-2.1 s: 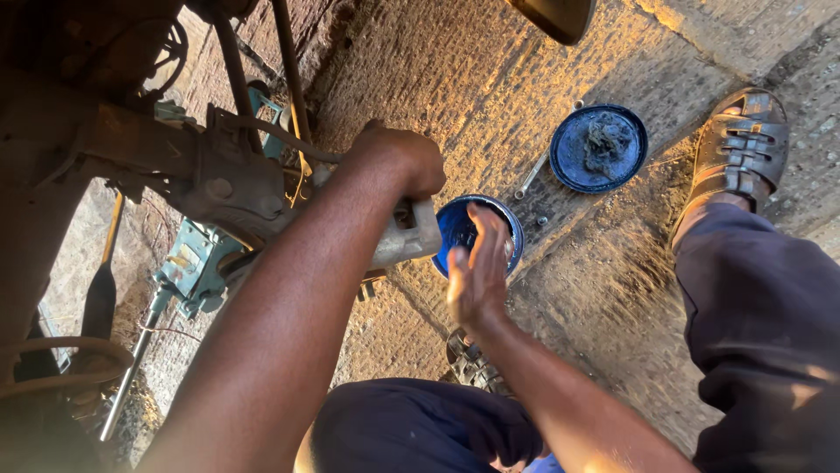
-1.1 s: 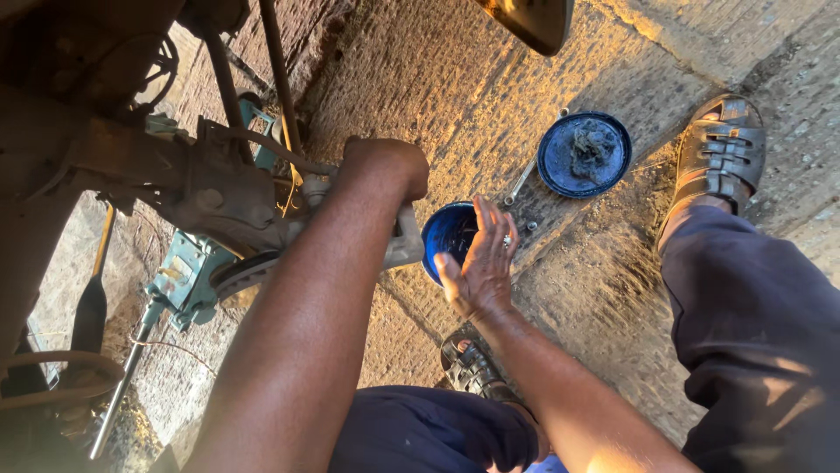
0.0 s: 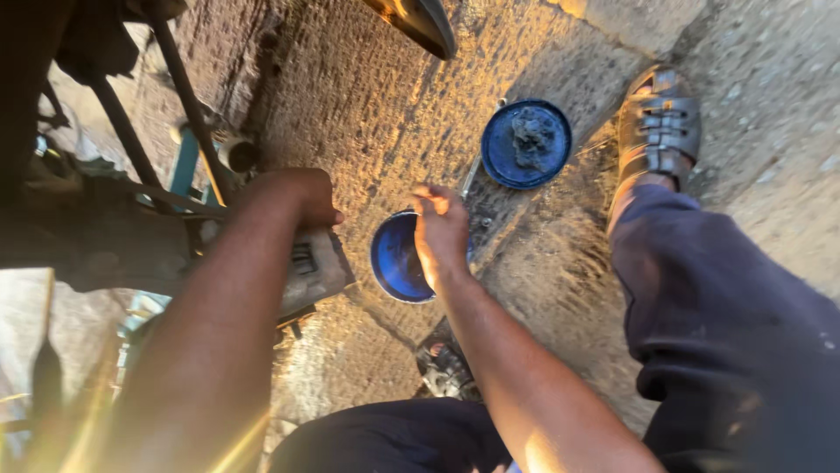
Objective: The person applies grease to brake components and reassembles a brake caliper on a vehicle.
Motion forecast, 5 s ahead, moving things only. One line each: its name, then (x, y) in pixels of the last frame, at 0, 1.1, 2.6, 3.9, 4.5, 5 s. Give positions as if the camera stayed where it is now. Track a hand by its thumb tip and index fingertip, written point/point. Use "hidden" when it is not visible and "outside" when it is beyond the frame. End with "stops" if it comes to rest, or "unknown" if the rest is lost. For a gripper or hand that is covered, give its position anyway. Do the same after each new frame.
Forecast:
small caliper bolt: hidden (450, 192) hidden (310, 206) (309, 204) (306, 214)
left hand: (342, 221)/(323, 211) (327, 169)/(320, 158) (163, 307)/(136, 296) (165, 321)/(147, 312) (196, 347)/(161, 342) (170, 332)/(146, 324)
right hand: (413, 197)/(408, 187) (460, 166)/(468, 156) (311, 211)/(331, 211) (313, 203)/(340, 212) (333, 202)/(319, 202) (326, 214)/(313, 211)

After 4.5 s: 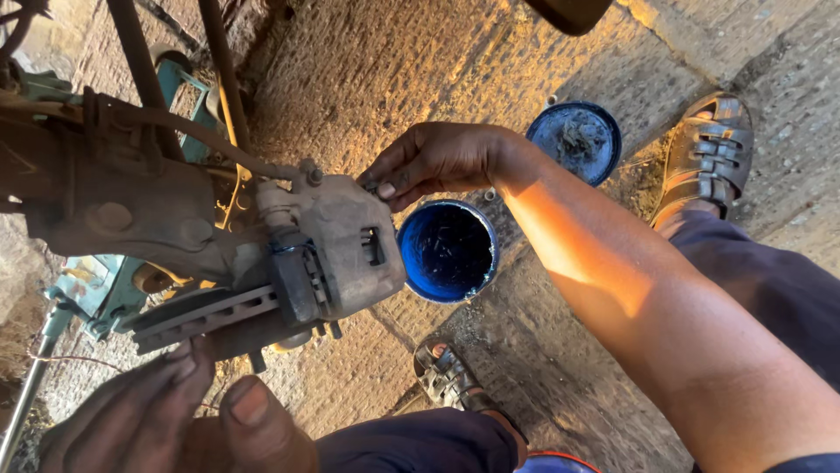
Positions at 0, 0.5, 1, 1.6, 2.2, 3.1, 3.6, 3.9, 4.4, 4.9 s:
small caliper bolt: (370, 187) (362, 198) (358, 187) (377, 180) (382, 188) (374, 170) hidden hidden hidden hidden
left hand: (243, 373)/(191, 363) (233, 363)/(188, 344) (308, 314)/(254, 295) (261, 348)/(208, 329) (367, 282)/(334, 248) (396, 185)/(369, 177) (396, 191)/(373, 181) (406, 198)/(371, 196) (404, 192)/(373, 179) (405, 192)/(368, 189)
right hand: (387, 186)/(363, 183) (375, 200)/(353, 192) (374, 192)/(350, 187) (392, 173)/(370, 168) (395, 179)/(376, 177) (377, 176)/(367, 176) (423, 192)/(396, 190) (398, 202)/(380, 200) (402, 210)/(381, 198) (402, 210)/(387, 205)

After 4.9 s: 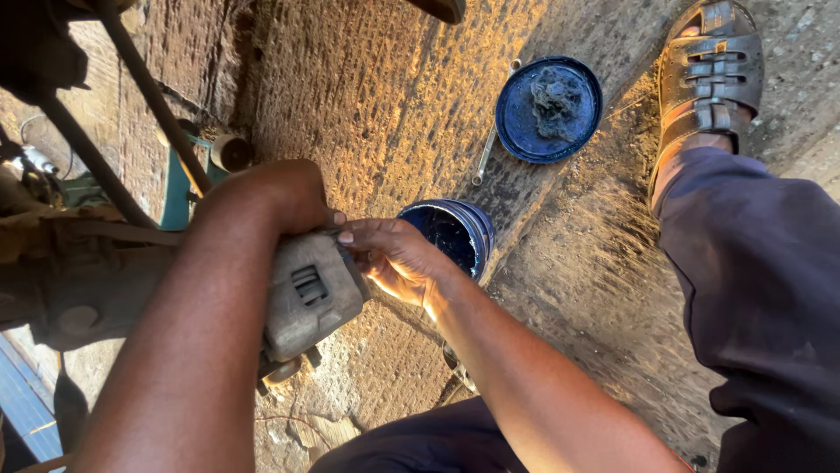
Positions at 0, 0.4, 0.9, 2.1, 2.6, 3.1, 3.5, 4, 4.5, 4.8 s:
left hand: (342, 224)/(314, 227) (335, 230)/(312, 215) (328, 229)/(317, 220) (331, 230)/(331, 226) (338, 237)/(323, 228) (317, 239)/(310, 225) (333, 224)/(316, 211) (327, 224)/(309, 217) (344, 230)/(316, 230) (339, 232)/(315, 233)

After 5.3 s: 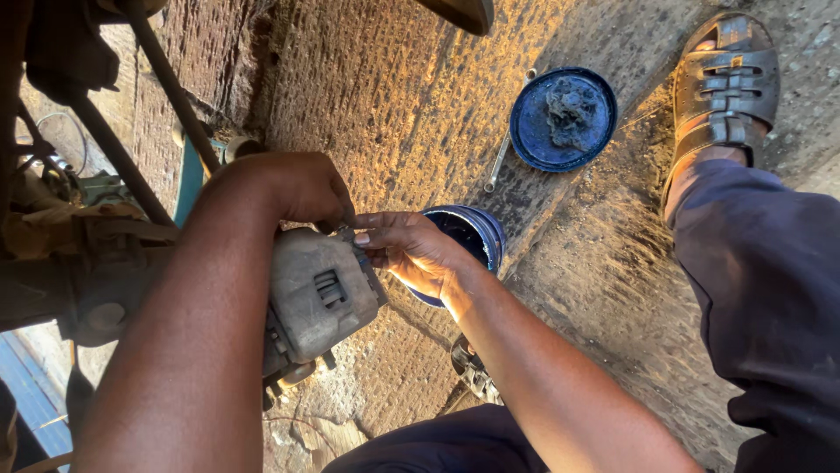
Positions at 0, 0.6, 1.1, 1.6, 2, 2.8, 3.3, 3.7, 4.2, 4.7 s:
left hand: (340, 230)/(350, 221) (374, 214)/(340, 194) (470, 345)/(459, 328) (493, 326)/(480, 315) (482, 326)/(473, 330) (487, 331)/(474, 327) (498, 330)/(479, 322) (499, 340)/(479, 323) (499, 340)/(482, 323) (508, 370)/(491, 356)
right hand: (364, 240)/(352, 225) (356, 218)/(340, 226) (334, 213)/(331, 222) (329, 215)/(327, 226) (333, 225)/(358, 232) (339, 208)/(348, 222) (343, 216)/(357, 226) (351, 208)/(350, 218) (347, 214)/(353, 224) (427, 159)/(442, 172)

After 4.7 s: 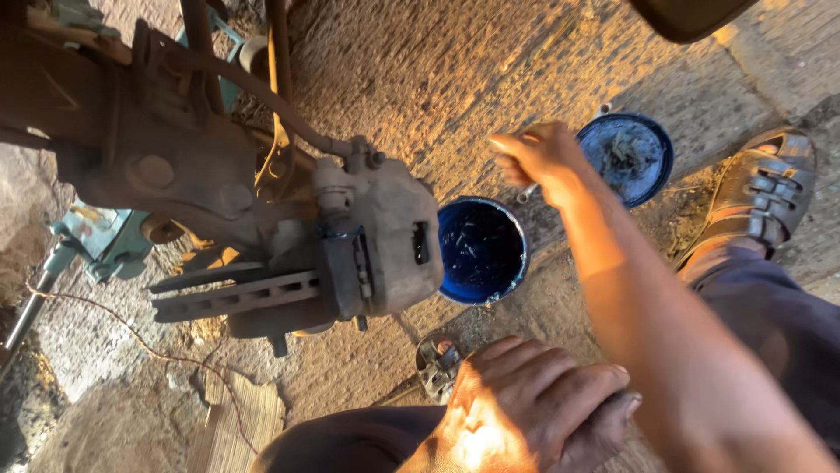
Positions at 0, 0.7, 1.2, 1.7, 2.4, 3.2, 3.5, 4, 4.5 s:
metal ring spanner: (562, 155) (549, 171) (502, 85) (561, 141) (513, 164) (544, 126) (491, 178) (486, 163) (503, 162)
left hand: (619, 404)/(601, 384) (588, 401)/(586, 385) (469, 248)/(471, 225) (428, 187)/(428, 180) (423, 183)/(424, 174) (421, 171)/(422, 164) (422, 175)/(421, 165) (430, 170)/(428, 159) (442, 167)/(440, 151)
right hand: (490, 146)/(494, 165) (529, 194)/(525, 187) (506, 110)/(504, 66) (563, 153)/(559, 105) (462, 179)/(453, 163) (481, 144)/(496, 137) (452, 181)/(459, 171) (537, 137)/(532, 132) (587, 73)/(585, 98)

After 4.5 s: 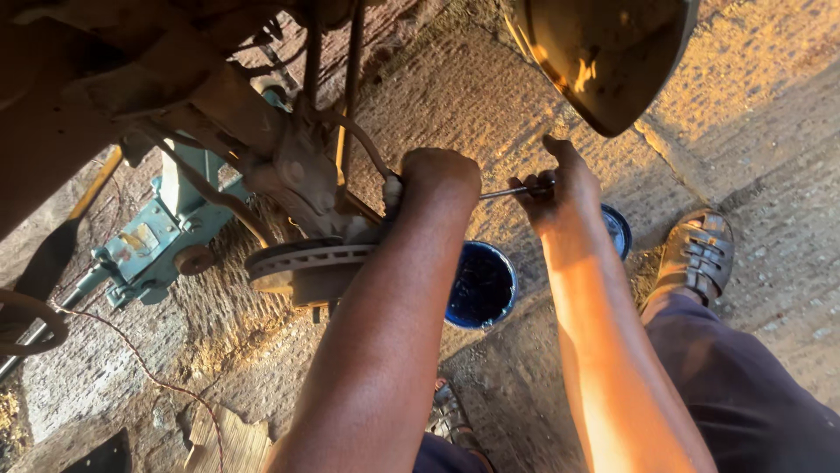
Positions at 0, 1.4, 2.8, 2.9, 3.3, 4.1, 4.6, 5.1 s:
metal ring spanner: (499, 193) (498, 185) (482, 186) (493, 183) (532, 143) (445, 193) (537, 170) (519, 192)
left hand: (461, 188)/(457, 182) (560, 182)/(550, 182) (553, 168)/(554, 161) (550, 179)/(548, 155) (181, 236)/(191, 232) (210, 208)/(286, 210) (211, 183)/(219, 175) (484, 187)/(461, 199)
right hand: (552, 141)/(551, 158) (570, 115)/(562, 136) (560, 115)/(541, 124) (548, 117)/(529, 128) (536, 120)/(521, 125) (464, 168)/(464, 165) (553, 155)/(533, 153) (561, 173)/(533, 178)

